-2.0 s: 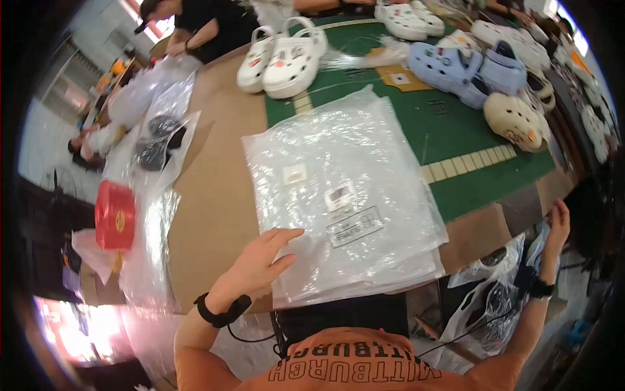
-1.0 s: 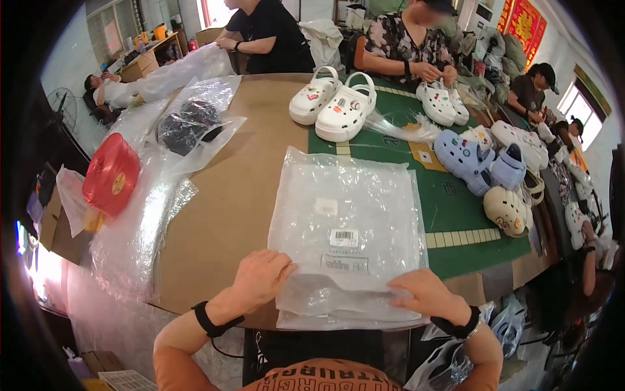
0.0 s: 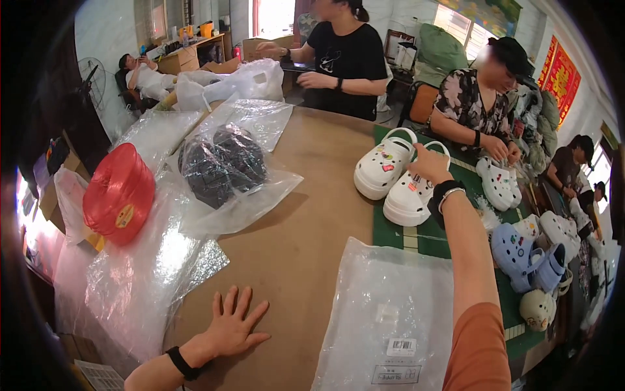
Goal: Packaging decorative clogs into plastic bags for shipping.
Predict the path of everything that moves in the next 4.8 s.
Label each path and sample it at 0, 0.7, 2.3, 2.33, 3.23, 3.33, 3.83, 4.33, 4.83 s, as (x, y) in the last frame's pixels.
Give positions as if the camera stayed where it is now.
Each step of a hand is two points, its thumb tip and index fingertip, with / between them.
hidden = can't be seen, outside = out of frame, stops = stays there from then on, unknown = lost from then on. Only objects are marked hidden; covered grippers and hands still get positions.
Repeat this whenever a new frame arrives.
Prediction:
pair of white clogs with food charms: (401, 180) (391, 171) (293, 330) (292, 338) (284, 343) (286, 333) (291, 325) (277, 312) outside
clear plastic bag with barcode and printed box: (393, 318) (393, 318) (393, 318) (393, 318) (393, 318) (393, 318) (389, 327) (389, 329) (412, 308)
left hand: (268, 337)/(265, 304) (270, 336)/(266, 302) (219, 347)/(209, 317) (222, 351)/(211, 319) outside/(267, 389) outside/(263, 387) (283, 344)/(257, 323) (244, 325)/(238, 310) outside
right hand: (413, 166)/(416, 148) (410, 163)/(403, 153) (427, 388)/(429, 361) (427, 387)/(429, 361) (435, 373)/(427, 362) (434, 374)/(427, 362) (433, 378)/(435, 367) (442, 373)/(439, 367) (428, 372)/(434, 350)

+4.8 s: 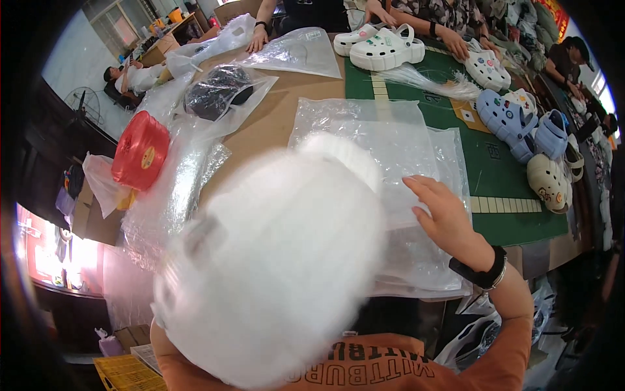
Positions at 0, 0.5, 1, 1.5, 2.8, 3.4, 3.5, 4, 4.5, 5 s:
pair of white clogs with food charms: (273, 259) (334, 260) (327, 228) (337, 227) (352, 218) (372, 154) (368, 155) (381, 106) (361, 160) (361, 164)
clear plastic bag with barcode and printed box: (381, 147) (377, 167) (374, 158) (375, 166) (378, 159) (375, 206) (374, 205) (377, 78) (354, 173) (345, 189)
left hand: (231, 249)/(246, 235) (304, 259)/(306, 239) (313, 231)/(297, 227) (329, 229)/(314, 220) (297, 180)/(303, 178) (279, 129)/(291, 134) (271, 120)/(282, 128) outside (255, 194)/(259, 188) (326, 289)/(341, 275)
right hand: (416, 215)/(408, 180) (422, 248)/(409, 211) (413, 245)/(395, 216) (403, 254)/(389, 225) (407, 260)/(418, 234) (460, 179)/(455, 174) (463, 171)/(459, 166) (515, 43)/(503, 35) (428, 259)/(426, 252) (400, 266)/(405, 259)

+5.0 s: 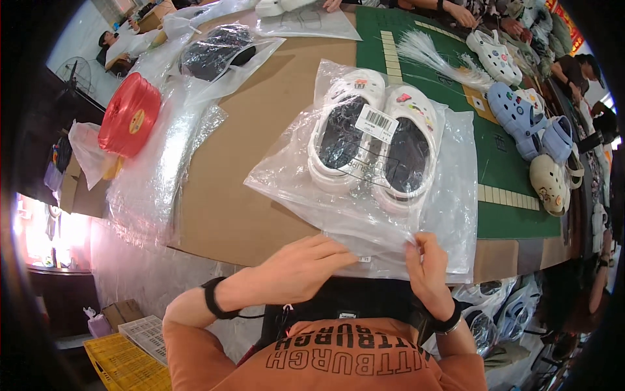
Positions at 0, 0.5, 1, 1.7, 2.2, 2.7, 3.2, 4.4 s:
pair of white clogs with food charms: (373, 140) (373, 140) (373, 140) (388, 130) (401, 142) stops
clear plastic bag with barcode and printed box: (356, 161) (357, 154) (359, 149) (367, 149) (364, 154) (373, 159) (377, 153) (366, 168)
left hand: (331, 269)/(348, 255) (385, 237)/(399, 217) (347, 221)/(368, 198) (352, 191)/(379, 169) (387, 222)/(407, 204) (352, 256)/(367, 248) (371, 230)/(388, 220) (346, 257)/(366, 252)
right hand: (406, 248)/(412, 241) (406, 255)/(411, 248) (416, 256)/(417, 247) (428, 252)/(432, 239) (418, 259)/(426, 255) (439, 247)/(438, 238) (438, 241)/(440, 224) (364, 225)/(349, 225)

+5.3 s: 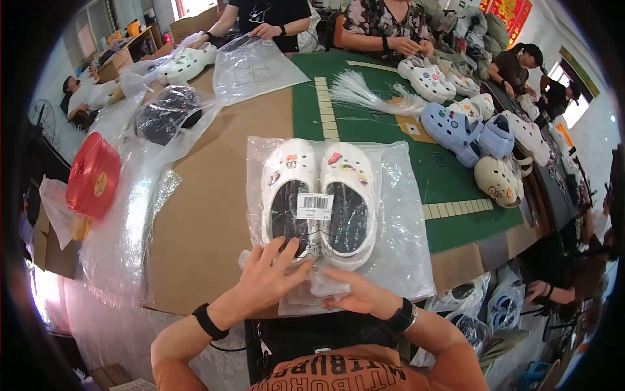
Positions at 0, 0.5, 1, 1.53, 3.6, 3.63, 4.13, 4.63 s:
pair of white clogs with food charms: (318, 203) (321, 201) (371, 187) (526, 217) hidden hidden hidden hidden
clear plastic bag with barcode and printed box: (314, 213) (312, 214) (345, 195) (506, 220) hidden hidden hidden hidden
clear plastic bag with small barcode sticker: (393, 220) (393, 220) (393, 220) (393, 220) (338, 206) (339, 204) (333, 209) (329, 203)
left hand: (295, 274)/(307, 261) (291, 284)/(301, 275) (284, 276)/(301, 251) (295, 278)/(308, 248) (322, 276)/(323, 270) (323, 275)/(322, 270) (328, 278)/(322, 275) (314, 237)/(311, 234)
right hand: (327, 267)/(313, 274) (312, 266)/(300, 276) (339, 238)/(317, 240) (487, 261)/(476, 253) (412, 283)/(409, 260) (409, 282)/(405, 261) (403, 266)/(399, 258) (409, 248)/(402, 239)

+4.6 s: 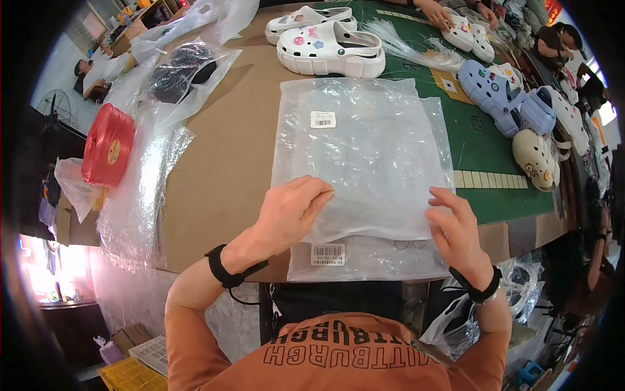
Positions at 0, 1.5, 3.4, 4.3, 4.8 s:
pair of white clogs with pink and blue charms: (327, 44) (304, 38) (249, 177) (244, 174) (237, 177)
clear plastic bag with small barcode sticker: (352, 158) (367, 159) stops
right hand: (436, 221)/(429, 210) (329, 29)/(329, 18) (328, 158)/(323, 143) (303, 188)/(311, 149) (374, 221)/(359, 197)

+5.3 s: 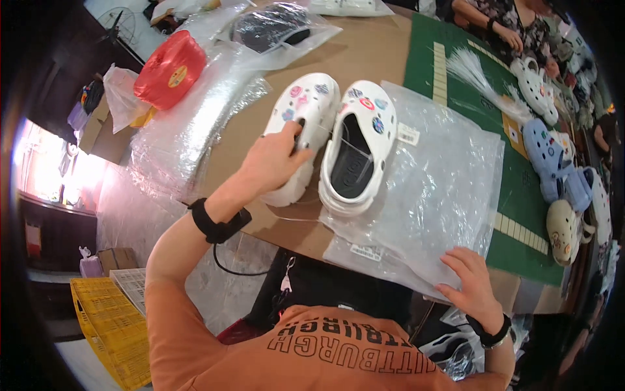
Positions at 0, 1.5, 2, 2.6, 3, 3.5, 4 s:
pair of white clogs with pink and blue charms: (332, 145) (329, 139) (285, 145) (283, 144) (278, 140) (393, 284) (379, 259)
clear plastic bag with small barcode sticker: (430, 181) (430, 185) (416, 171) (420, 147) (414, 140) (419, 129) (422, 131)
left hand: (306, 149)/(293, 137) (307, 135)/(300, 117) (275, 152)/(265, 131) (260, 144)/(261, 114) (245, 141)/(250, 115) (347, 276)/(381, 248) (347, 252)/(362, 222)
right hand: (442, 286)/(445, 260) (450, 261)/(449, 252) (477, 254)/(469, 248) (471, 229)/(475, 210) (466, 214)/(469, 198) (453, 211)/(474, 177) (451, 236)/(469, 192)

